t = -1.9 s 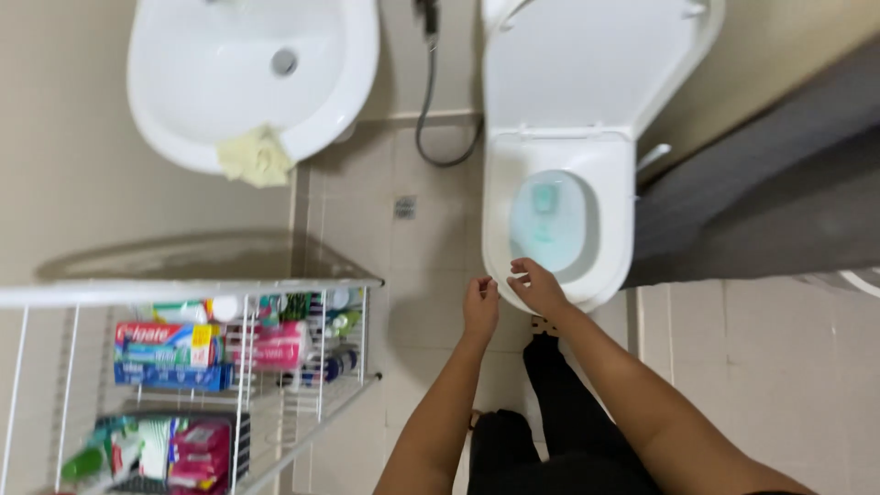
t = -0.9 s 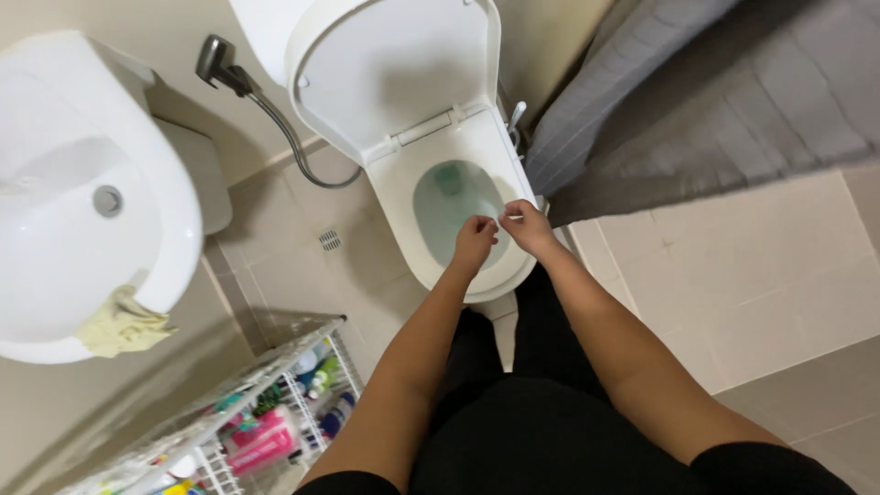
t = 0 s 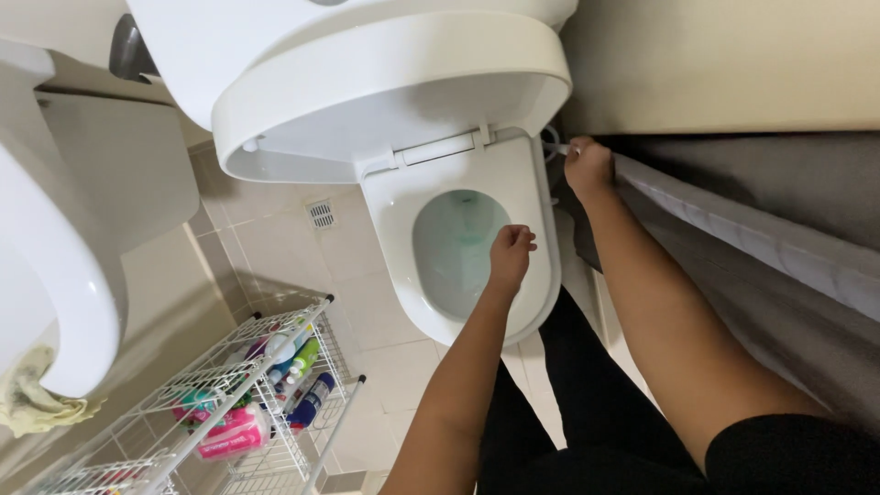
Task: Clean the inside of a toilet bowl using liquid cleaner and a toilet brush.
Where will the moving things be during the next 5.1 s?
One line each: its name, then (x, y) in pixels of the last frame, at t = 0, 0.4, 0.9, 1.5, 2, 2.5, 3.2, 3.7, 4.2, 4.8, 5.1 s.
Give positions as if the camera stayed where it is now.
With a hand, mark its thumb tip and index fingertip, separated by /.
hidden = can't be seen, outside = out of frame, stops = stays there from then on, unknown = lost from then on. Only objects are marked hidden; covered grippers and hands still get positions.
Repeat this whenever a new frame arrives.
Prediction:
white toilet brush with black bristles: (564, 148) (590, 164) (563, 284) (478, 313) (466, 301) (444, 325) (435, 324) (412, 328) (396, 315) (442, 301) (497, 321)
left hand: (524, 230)/(528, 230) (535, 256)/(538, 255) (519, 383)/(533, 366) (474, 400)/(477, 388) (407, 381)/(407, 367) (416, 362)/(418, 348) (402, 364)/(407, 357) (393, 367)/(394, 356) (403, 390)/(415, 380) (453, 361)/(463, 350) (512, 377)/(519, 363)
right hand: (575, 149)/(573, 145) (621, 204)/(624, 195) outside (440, 478)/(463, 437) (447, 401)/(457, 376) (429, 433)/(440, 404) (442, 418)/(447, 394) (425, 429)/(430, 401) (407, 443)/(415, 411) (465, 413)/(470, 386) (518, 413)/(521, 392)

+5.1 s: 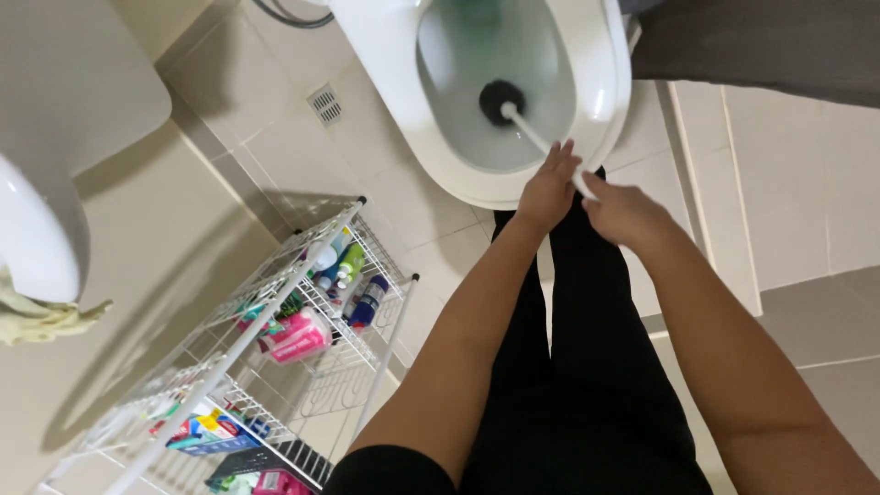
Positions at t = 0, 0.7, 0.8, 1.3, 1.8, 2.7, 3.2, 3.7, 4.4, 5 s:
white toilet brush with black bristles: (538, 139) (522, 100) (520, 92) (511, 111) (535, 108) (533, 79) (534, 63) (532, 55) (508, 46) (512, 52)
left hand: (569, 184)/(576, 162) (561, 134)/(564, 113) (558, 131)/(560, 109) (548, 145)/(547, 120) (585, 143)/(580, 115) (570, 119)/(569, 90) (567, 111)/(566, 81) (558, 137)/(557, 88) (507, 115)/(517, 71) (512, 122)/(523, 84)
right hand: (586, 201)/(586, 178) (570, 154)/(569, 132) (563, 154)/(565, 129) (555, 166)/(552, 141) (588, 159)/(583, 137) (551, 145)/(560, 115) (538, 132)/(550, 107) (528, 130)/(542, 109) (500, 121)/(514, 98) (498, 129)/(513, 107)

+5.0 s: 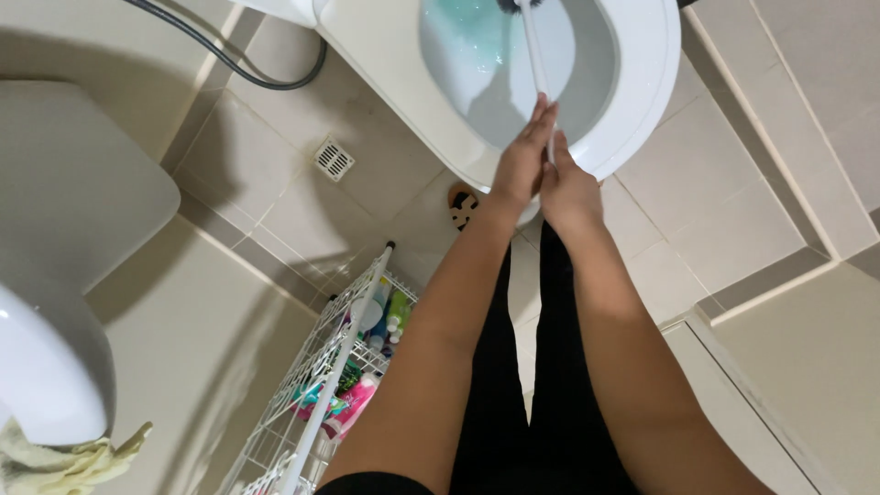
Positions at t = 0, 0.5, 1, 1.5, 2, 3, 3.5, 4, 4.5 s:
white toilet brush with black bristles: (539, 80) (528, 63) (456, 119) (477, 152) (494, 194) (424, 142) (530, 204) (500, 174) (511, 159)
left hand: (554, 151)/(556, 108) (531, 151)/(546, 98) (487, 188)/(493, 155) (503, 209)/(510, 180) (537, 250)/(536, 222) (453, 227)/(458, 190) (568, 257)/(570, 228) (541, 231)/(544, 201) (546, 194)/(550, 171)
right hand: (547, 168)/(556, 138) (542, 154)/(549, 125) (504, 210)/(500, 179) (524, 236)/(520, 201) (563, 272)/(556, 244) (472, 232)/(466, 202) (597, 273)/(589, 248) (571, 249)/(557, 219) (572, 211)/(557, 184)

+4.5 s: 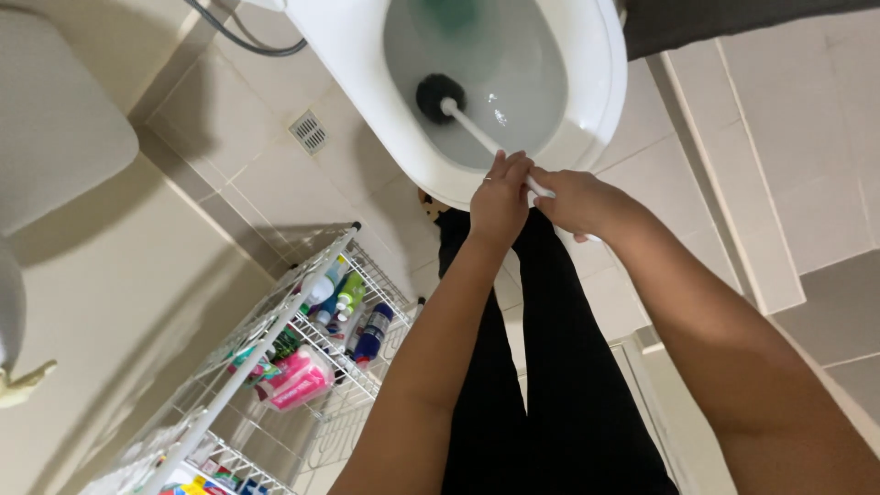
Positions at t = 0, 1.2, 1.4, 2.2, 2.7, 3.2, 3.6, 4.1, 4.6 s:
white toilet brush with black bristles: (491, 144) (519, 156) (537, 157) (577, 124) (595, 124) (593, 116) (555, 121) (515, 69) (560, 160)
left hand: (523, 187)/(530, 164) (564, 180)/(563, 165) (588, 174)/(581, 158) (634, 126)/(620, 108) (653, 121)/(641, 103) (646, 111)/(631, 101) (631, 124)/(614, 122) (560, 86)/(561, 73) (617, 182)/(617, 167)
right hand: (542, 203)/(533, 176) (573, 203)/(565, 180) (596, 191)/(584, 177) (648, 133)/(627, 122) (674, 126)/(655, 109) (662, 156)/(644, 125) (652, 171)/(630, 145) (590, 124)/(580, 98) (661, 206)/(650, 181)

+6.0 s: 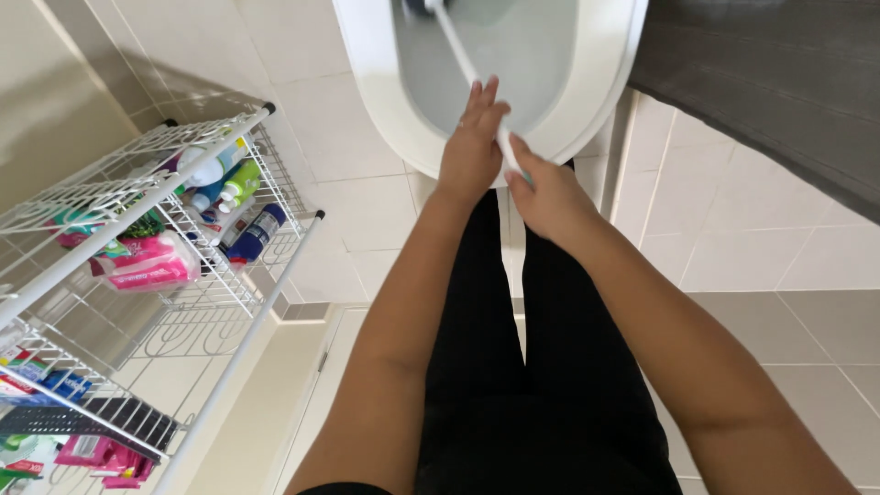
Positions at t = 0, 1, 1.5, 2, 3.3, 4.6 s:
white toilet brush with black bristles: (469, 71) (499, 134) (519, 79) (425, 57) (497, 136) (284, 192)
left hand: (488, 134)/(505, 115) (536, 194)/(539, 163) (527, 131)/(560, 97) (432, 86)/(448, 65) (550, 181)/(525, 177) (268, 196)/(286, 217)
right hand: (515, 179)/(514, 141) (534, 231)/(545, 204) (526, 178)/(537, 157) (425, 156)/(439, 117) (544, 250)/(548, 216) (360, 86)/(406, 86)

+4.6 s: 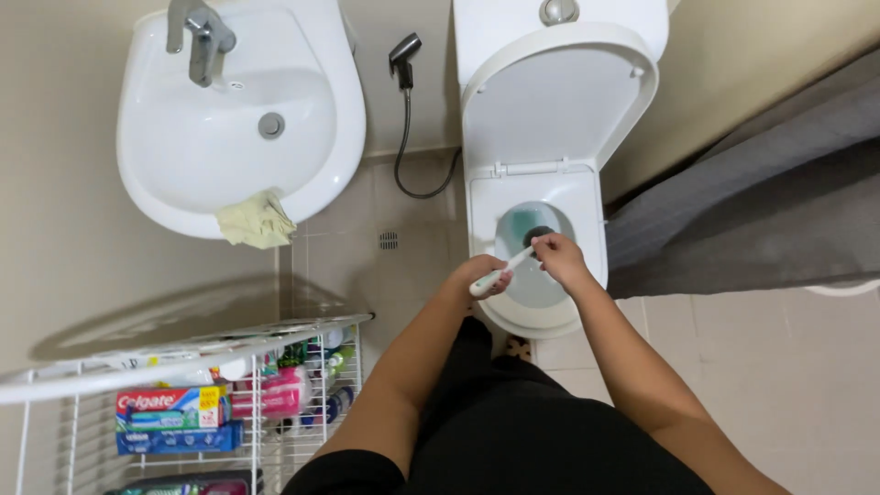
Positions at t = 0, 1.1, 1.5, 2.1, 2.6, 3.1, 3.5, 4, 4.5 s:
white toilet brush with black bristles: (512, 263) (472, 168) (474, 154) (475, 187) (457, 168) (476, 199) (481, 221) (496, 239) (557, 232)
metal bidet sprayer with hose: (403, 59) (403, 59) (403, 59) (393, 63) (445, 63) (551, 80) (682, 117) (669, 113) (591, 160)
left hand: (505, 267)/(505, 272) (456, 161)/(462, 168) (435, 167)/(447, 170) (421, 201)/(444, 194) (433, 169)/(438, 171) (458, 205)/(461, 212) (459, 225)/(464, 232) (474, 243)/(481, 249) (554, 233)/(558, 240)
right hand: (534, 242)/(534, 246) (391, 54)/(419, 55) (378, 47)/(406, 49) (361, 35)/(382, 33) (401, 28)/(416, 9) (517, 87)/(536, 40) (646, 133)/(672, 105) (632, 131)/(653, 104) (566, 188)/(580, 165)

